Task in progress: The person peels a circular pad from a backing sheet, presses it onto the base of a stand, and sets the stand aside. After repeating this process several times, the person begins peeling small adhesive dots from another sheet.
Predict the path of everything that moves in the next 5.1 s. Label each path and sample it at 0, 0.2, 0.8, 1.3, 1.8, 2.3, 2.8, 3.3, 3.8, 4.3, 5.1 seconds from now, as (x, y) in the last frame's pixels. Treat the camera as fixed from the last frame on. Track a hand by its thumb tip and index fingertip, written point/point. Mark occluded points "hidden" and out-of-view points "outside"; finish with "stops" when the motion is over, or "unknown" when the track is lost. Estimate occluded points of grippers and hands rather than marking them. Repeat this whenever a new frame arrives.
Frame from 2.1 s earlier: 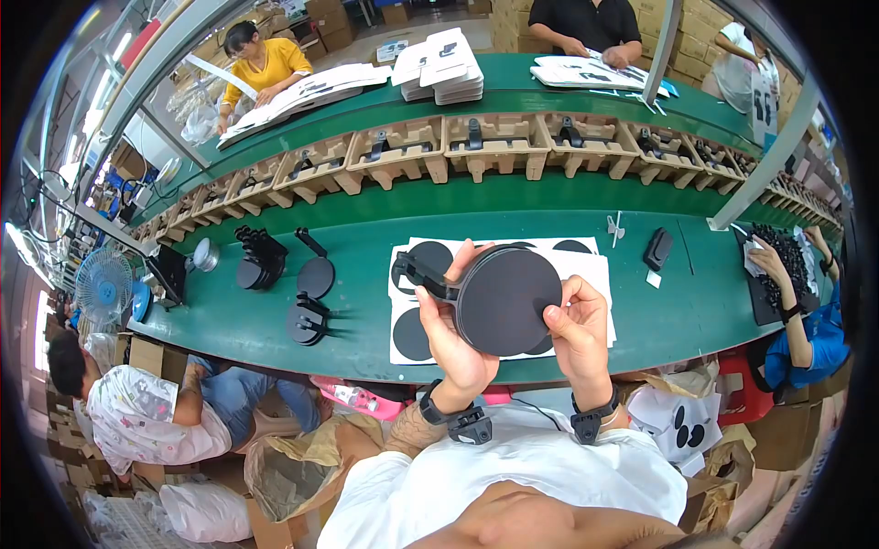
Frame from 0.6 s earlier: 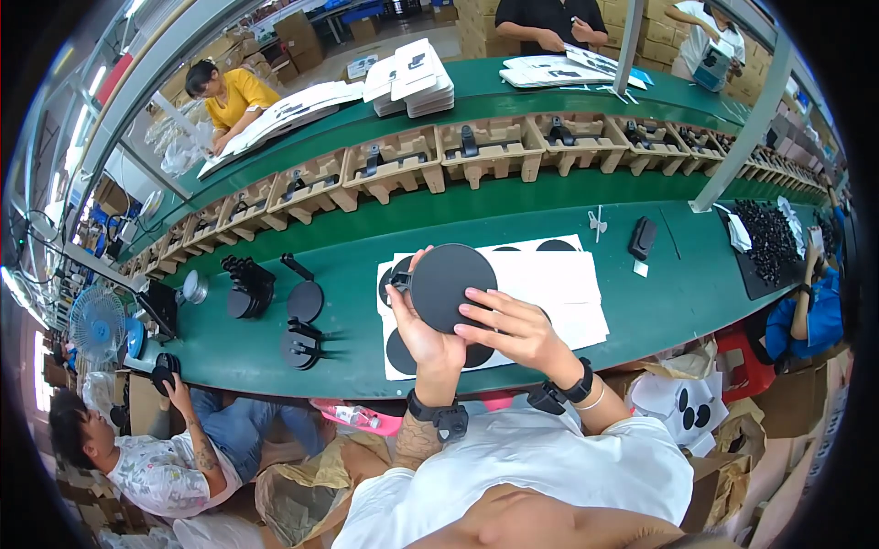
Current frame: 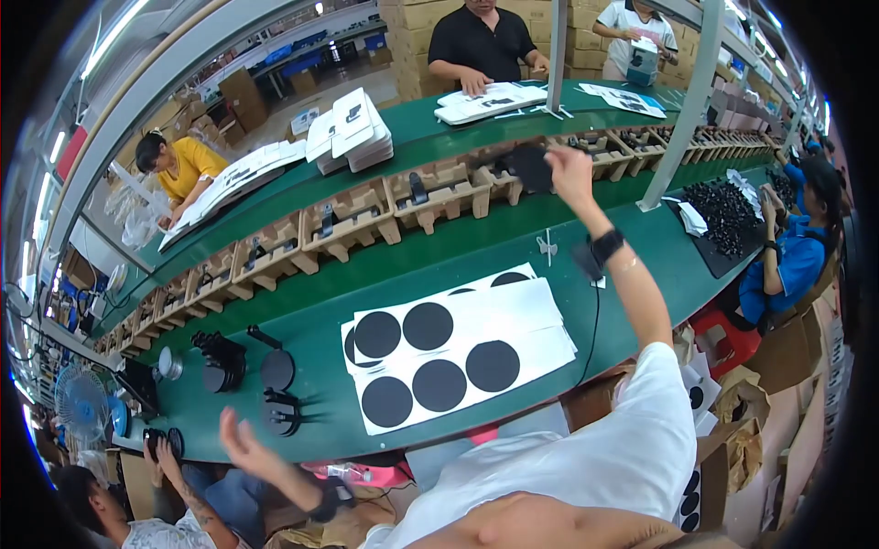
black round-base stand: (529, 166) (553, 138) hidden hidden hidden hidden hidden hidden hidden hidden hidden
black round-base stand: (282, 412) (282, 412) (267, 411) (353, 342) (370, 345) (373, 347) (402, 356) (404, 375) (402, 383) (391, 378) (537, 150)
black circular pad: (532, 166) (553, 138) hidden hidden hidden hidden hidden hidden hidden hidden hidden
black circular pad: (427, 325) (427, 325) (427, 325) (428, 336) (424, 339) (428, 342) (484, 375) (433, 367) (427, 376) (406, 370) (537, 150)
left hand: (244, 427)/(229, 413) (267, 448)/(242, 421) (281, 431)/(257, 398) (333, 341)/(350, 321) (351, 336)/(371, 329) (349, 337)/(372, 327) (357, 355)/(384, 320) (355, 382)/(390, 322) (396, 404)/(393, 326) (379, 393)/(377, 332) (257, 446)/(231, 424)
right hand: (547, 156)/(549, 149) (558, 127)/(560, 123) (555, 164)/(559, 151) (425, 324)/(407, 320) (432, 329)/(409, 324) (434, 327)/(417, 327) (501, 365)/(504, 354) (475, 361)/(482, 354) (472, 368)/(478, 362) (460, 352)/(469, 324) (542, 144)/(542, 132)

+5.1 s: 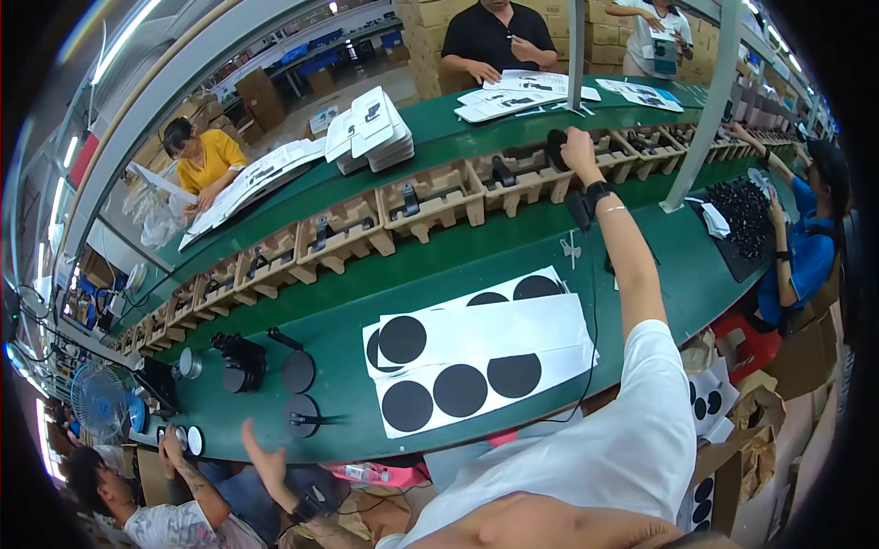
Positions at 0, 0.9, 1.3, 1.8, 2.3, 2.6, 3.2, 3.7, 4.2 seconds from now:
black round-base stand: (301, 416) (306, 403) (353, 332) (360, 326) (357, 329) (382, 391) (393, 409) stops
black circular pad: (402, 339) (397, 347) (404, 355) (410, 352) (473, 379) (449, 389) (428, 388) stops
left hand: (278, 443)/(252, 422) (276, 409)/(292, 365) (381, 344)/(348, 325) (391, 340)/(354, 320) (382, 339)/(352, 318) (332, 406)/(354, 337) (342, 438)/(369, 344) (330, 430)/(358, 349) (332, 442)/(360, 348)
right hand: (564, 142)/(563, 130) (402, 341)/(383, 335) (404, 346)/(387, 341) (411, 344)/(395, 339) (495, 369)/(497, 366) (481, 389)/(491, 385) (463, 392)/(470, 385) (458, 401)/(471, 391) (460, 399)/(470, 391)

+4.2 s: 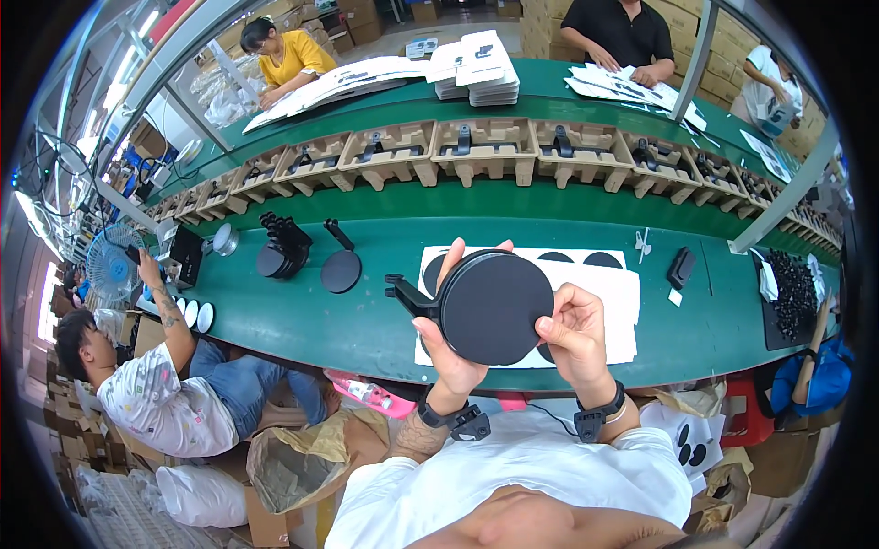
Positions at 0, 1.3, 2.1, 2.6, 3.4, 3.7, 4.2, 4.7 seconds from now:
black round-base stand: (483, 305) (474, 298) (642, 147) hidden hidden hidden hidden hidden
black round-base stand: (341, 270) (341, 270) (346, 260) (354, 250) (439, 313) (466, 316) (486, 303) (479, 301)
black circular pad: (497, 307) (478, 298) (642, 147) hidden hidden hidden hidden hidden
black circular pad: (558, 337) (558, 337) (558, 337) (558, 337) (558, 337) (558, 337) (552, 331) (598, 326)
white backing sheet: (563, 277) (563, 277) (563, 277) (591, 267) hidden hidden hidden hidden
left hand: (403, 322)/(458, 238) (444, 310)/(447, 241) (355, 267)/(333, 245) (370, 254)/(347, 236) (395, 316)/(416, 288) (428, 321)/(444, 294) (465, 321)/(457, 289) (448, 314)/(456, 288)
right hand: (540, 321)/(549, 317) (514, 314)/(530, 287) (637, 138)/(644, 139) (570, 320)/(585, 286) (696, 360)/(701, 361) (689, 387)/(697, 385) (558, 329)/(546, 305) (607, 311)/(616, 302)

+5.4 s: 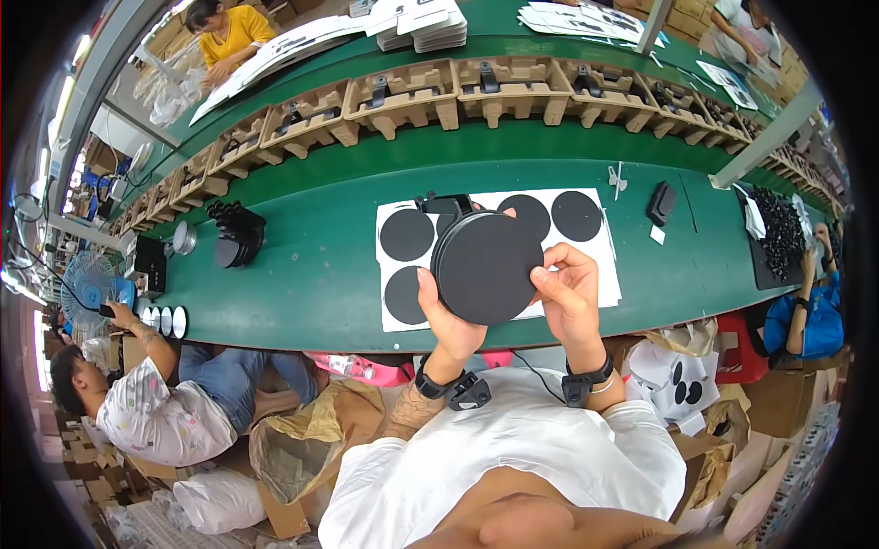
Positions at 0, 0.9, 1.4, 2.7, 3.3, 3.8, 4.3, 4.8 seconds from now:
black round-base stand: (477, 264) (476, 265) (455, 233) (612, 77) hidden hidden hidden hidden
black round-base stand: hidden hidden hidden (262, 256) (330, 263) (333, 270) (420, 271) (412, 242)
stack of black stands: (236, 237) (236, 237) (236, 237) (268, 240) (327, 237) (327, 230) (311, 244) (311, 244)
black circular pad: (492, 269) (482, 266) (460, 233) hidden hidden hidden hidden hidden
black circular pad: (467, 219) (467, 219) (467, 219) (467, 219) (467, 219) (461, 223) (461, 227) (496, 234)
left hand: (411, 263)/(472, 213) (472, 286)/(472, 220) (460, 255)/(441, 209) (250, 245)/(250, 236) (339, 270)/(309, 241) (348, 293)/(314, 249) (448, 287)/(412, 234) (406, 227)/(408, 219)
right hand: (536, 270)/(540, 264) (513, 267)/(534, 251) (488, 269)/(493, 239) (584, 95)/(596, 90) (526, 214)/(507, 203) (464, 220)/(446, 208) (466, 218)/(448, 206) (527, 245)/(523, 234)

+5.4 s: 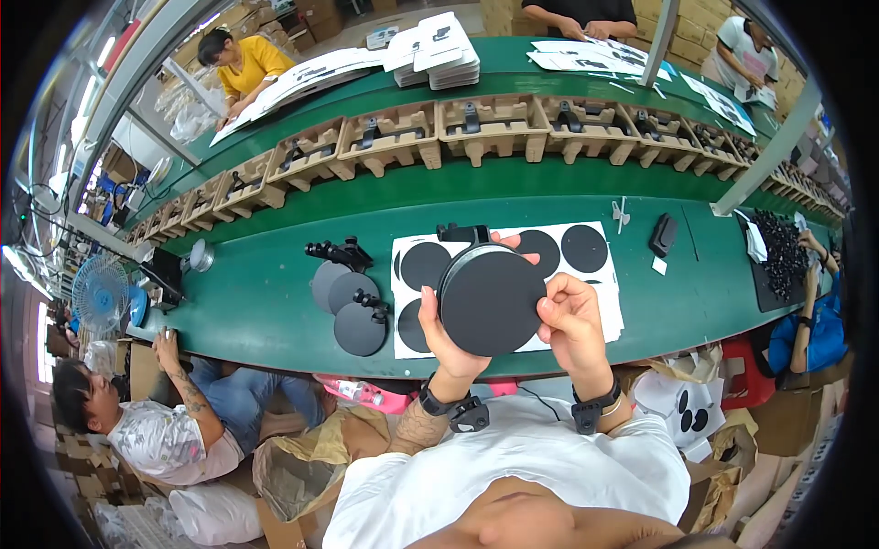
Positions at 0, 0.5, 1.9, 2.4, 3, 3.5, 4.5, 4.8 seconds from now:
black round-base stand: (481, 292) (468, 289) (469, 297) (486, 288) (470, 284) (493, 220) (613, 125) hidden
black round-base stand: (360, 328) (360, 328) (360, 328) (360, 328) (360, 328) (360, 328) (366, 321) (328, 354)
black circular pad: (493, 302) (514, 300) (478, 301) (494, 290) (476, 286) (498, 221) hidden hidden
left hand: (418, 286)/(501, 239) (404, 284)/(485, 234) (460, 329)/(481, 241) (495, 323)/(479, 259) (449, 306)/(469, 248) (480, 283)/(456, 233) (386, 340)/(347, 302) (359, 363)/(309, 348)
right hand: (542, 301)/(550, 301) (558, 306)/(565, 306) (511, 286)/(521, 288) (486, 279)/(483, 246) (497, 251)/(476, 252) (526, 240)/(532, 214) (591, 137)/(598, 125) (540, 223)/(512, 212)

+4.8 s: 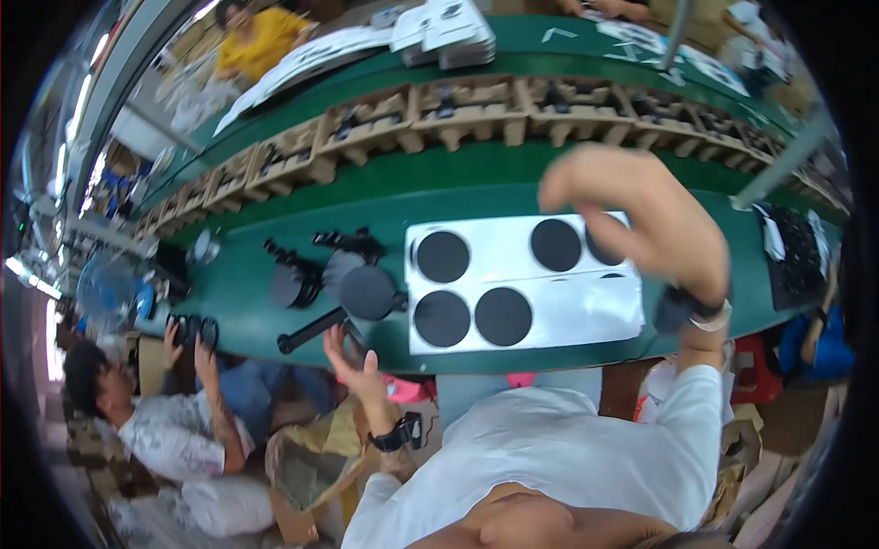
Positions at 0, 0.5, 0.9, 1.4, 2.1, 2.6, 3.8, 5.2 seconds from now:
black round-base stand: (346, 339) (376, 358) (416, 331) (446, 317) (482, 315) (481, 322) (498, 207) hidden
black round-base stand: (367, 292) (367, 292) (367, 292) (367, 292) (367, 292) (367, 292) (367, 292) (355, 277)
black circular pad: (503, 316) (503, 316) (494, 311) (539, 309) (500, 308) (495, 315) (503, 205) hidden
left hand: (379, 348)/(326, 330) (362, 386)/(348, 351) (408, 349)/(401, 303) (451, 340)/(427, 306) (413, 325)/(471, 248) (433, 351)/(477, 248) (435, 280)/(449, 230) (403, 262)/(347, 232)
right hand: (593, 217)/(563, 203) (563, 489)/(547, 471) (503, 299)/(483, 291) (537, 294)/(536, 293) (542, 313)/(553, 308) (539, 315)/(551, 313) (533, 216)/(537, 188) (458, 227)/(441, 217)

